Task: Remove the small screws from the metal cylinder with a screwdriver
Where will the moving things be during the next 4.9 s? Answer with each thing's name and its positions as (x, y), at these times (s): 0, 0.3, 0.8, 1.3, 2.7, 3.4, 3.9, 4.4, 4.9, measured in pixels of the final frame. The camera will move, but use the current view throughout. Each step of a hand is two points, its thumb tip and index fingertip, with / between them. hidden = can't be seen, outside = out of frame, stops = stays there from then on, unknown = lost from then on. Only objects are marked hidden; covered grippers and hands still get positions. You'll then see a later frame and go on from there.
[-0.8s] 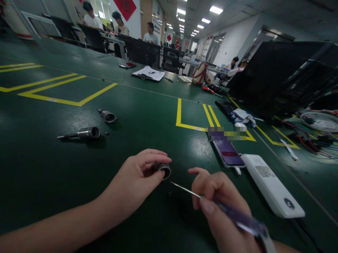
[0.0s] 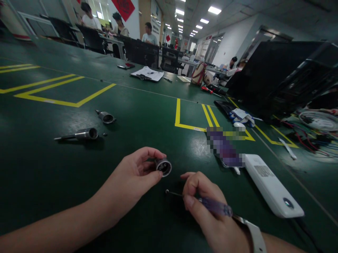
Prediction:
purple-handled screwdriver: (203, 203) (220, 209) (201, 213) (202, 214) (186, 162) (182, 152) stops
metal cylinder with short shaft: (163, 167) (166, 169) (167, 177) (165, 176) (159, 145) (156, 140) stops
small dark screw: (167, 191) (170, 175) hidden hidden hidden hidden hidden hidden hidden
left hand: (166, 172)/(166, 159) (170, 171)/(171, 160) (168, 176)/(177, 168) (167, 174)/(174, 166) (166, 144)/(161, 147) (167, 143)/(161, 144) (168, 143)/(161, 145) (167, 142)/(160, 145) (166, 141)/(160, 144)
right hand: (190, 195)/(193, 203) (201, 199)/(205, 204) (189, 202)/(191, 208) (189, 206)/(193, 214) (177, 160)/(172, 162) (179, 151)/(174, 152) stops

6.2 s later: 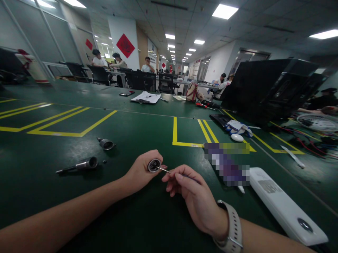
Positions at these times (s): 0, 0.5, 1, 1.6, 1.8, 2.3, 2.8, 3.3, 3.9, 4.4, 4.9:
left hand: (165, 166)/(158, 169) (165, 170)/(159, 173) (166, 172)/(160, 173) (166, 172)/(161, 174) (166, 173)/(161, 174) (165, 171)/(161, 173) (165, 169)/(161, 173) (166, 170)/(160, 173) (165, 167)/(159, 170) stops
right hand: (176, 176)/(172, 178) (177, 177)/(173, 179) (177, 177)/(173, 179) (177, 177)/(173, 179) (179, 179)/(175, 180) (178, 179)/(173, 182) (179, 175)/(176, 178) (181, 171)/(178, 173) (179, 177)/(176, 180) (180, 173)/(178, 175) (180, 173)/(177, 175)

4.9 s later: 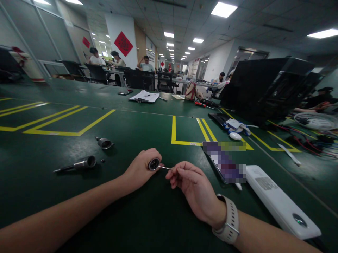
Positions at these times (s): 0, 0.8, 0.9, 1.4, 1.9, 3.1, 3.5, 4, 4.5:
purple-handled screwdriver: (179, 171) (179, 170) (178, 171) (179, 171) (178, 180) (169, 178) (174, 164) (175, 158) (177, 156)
metal cylinder with short shaft: (154, 164) (152, 161) (152, 161) (150, 157) (151, 158) (151, 161) (151, 161) (153, 156) (156, 152)
left hand: (162, 164)/(157, 167) (150, 160)/(154, 163) (150, 160)/(154, 163) (153, 157)/(153, 159) (153, 158)/(153, 160) (159, 160)/(155, 163) (158, 161)/(155, 163) (157, 157)/(157, 159) (158, 153)/(159, 156)
right hand: (178, 171)/(175, 173) (174, 170)/(171, 171) (173, 171)/(171, 172) (172, 172)/(168, 175) (171, 181)/(168, 187) (162, 178)/(151, 175) (171, 164)/(165, 164) (171, 158)/(165, 160) (171, 155)/(166, 157)

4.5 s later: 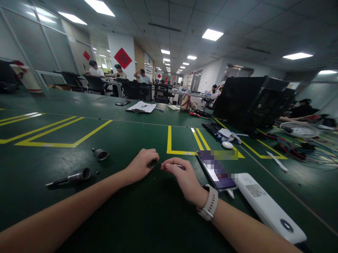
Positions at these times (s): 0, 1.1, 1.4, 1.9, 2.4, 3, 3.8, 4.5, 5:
purple-handled screwdriver: (172, 166) (171, 167) (171, 164) (169, 173) (171, 169) (171, 164) (171, 165) stops
metal cylinder with short shaft: (152, 163) (152, 164) (152, 163) (152, 163) (152, 163) (152, 165) (153, 166) (153, 164) (152, 170)
left hand: (155, 164)/(156, 166) (154, 164)/(155, 166) (154, 164)/(155, 166) (155, 165)/(155, 165) (155, 164)/(155, 166) (155, 165)/(155, 167) (154, 164)/(156, 169) (154, 164)/(155, 166) (159, 173)/(157, 172)
right hand: (166, 165)/(162, 167) (175, 164)/(171, 167) (174, 163)/(170, 166) (163, 174)/(155, 177) (166, 169)/(160, 172) (172, 162)/(167, 164) (172, 163)/(168, 164) (175, 164)/(173, 168) (165, 165)/(160, 165)

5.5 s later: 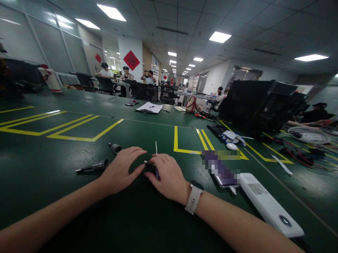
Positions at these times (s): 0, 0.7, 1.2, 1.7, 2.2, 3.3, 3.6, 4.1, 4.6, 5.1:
purple-handled screwdriver: (157, 164) (166, 143) (186, 135) (181, 139) (175, 160) (189, 178) (188, 179) (190, 174) (189, 199) (182, 217)
metal cylinder with short shaft: (150, 167) (163, 146) (182, 139) (183, 139) stops
metal cylinder with long shaft: (99, 166) (103, 164) (104, 165) (104, 168) (117, 173) (158, 196) (157, 176) (160, 179) (161, 182) (158, 184)
small dark screw: (164, 171) (164, 171) (164, 171) (164, 171) (164, 171) (164, 171) (164, 171) (164, 171) (164, 171) (164, 194)
left hand: (142, 166)/(146, 154) (112, 161)/(113, 161) (112, 158)/(113, 163) (115, 159)/(117, 161) (125, 171)/(122, 175) (158, 201)/(163, 197) (157, 184)/(162, 176) (161, 184)/(165, 171) (165, 184)/(169, 172) (162, 182)/(165, 175)
right hand: (147, 175)/(148, 165) (164, 150)/(163, 150) (179, 141)/(180, 138) (179, 137)/(177, 136) (171, 161)/(167, 159) (185, 166)/(187, 178) (181, 171)/(183, 184) (190, 163)/(188, 174) (176, 198)/(171, 200) (168, 210)/(162, 212)

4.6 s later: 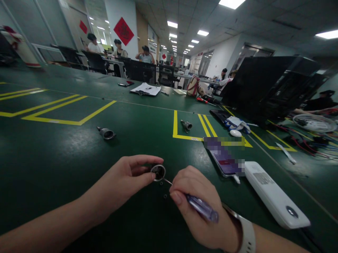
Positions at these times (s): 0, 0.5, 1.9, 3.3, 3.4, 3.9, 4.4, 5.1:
purple-handled screwdriver: (191, 200) (182, 224) (192, 172) (185, 168) (184, 170) (191, 165) (189, 197) (192, 189)
metal cylinder with long shaft: (156, 172) (153, 175) (153, 167) (148, 159) (148, 160) (152, 164) (156, 173) (155, 169)
small dark screw: (165, 196) (160, 184) hidden hidden hidden hidden hidden hidden
small dark screw: (161, 183) (161, 183) (161, 183) (161, 183) (160, 184) (162, 172) hidden hidden
left hand: (160, 177)/(165, 162) (157, 175)/(161, 166) (156, 169)/(159, 159) (153, 162)/(152, 152) (153, 163)/(152, 153) (156, 164)/(159, 158) (159, 172)/(165, 164) (157, 175)/(164, 162)
right hand: (174, 197)/(168, 201) (164, 214)/(154, 218) (187, 167)/(182, 177) (178, 160)/(178, 171) (176, 163)/(176, 174) (188, 157)/(186, 168) (173, 194)/(168, 197) (178, 185)/(172, 190)

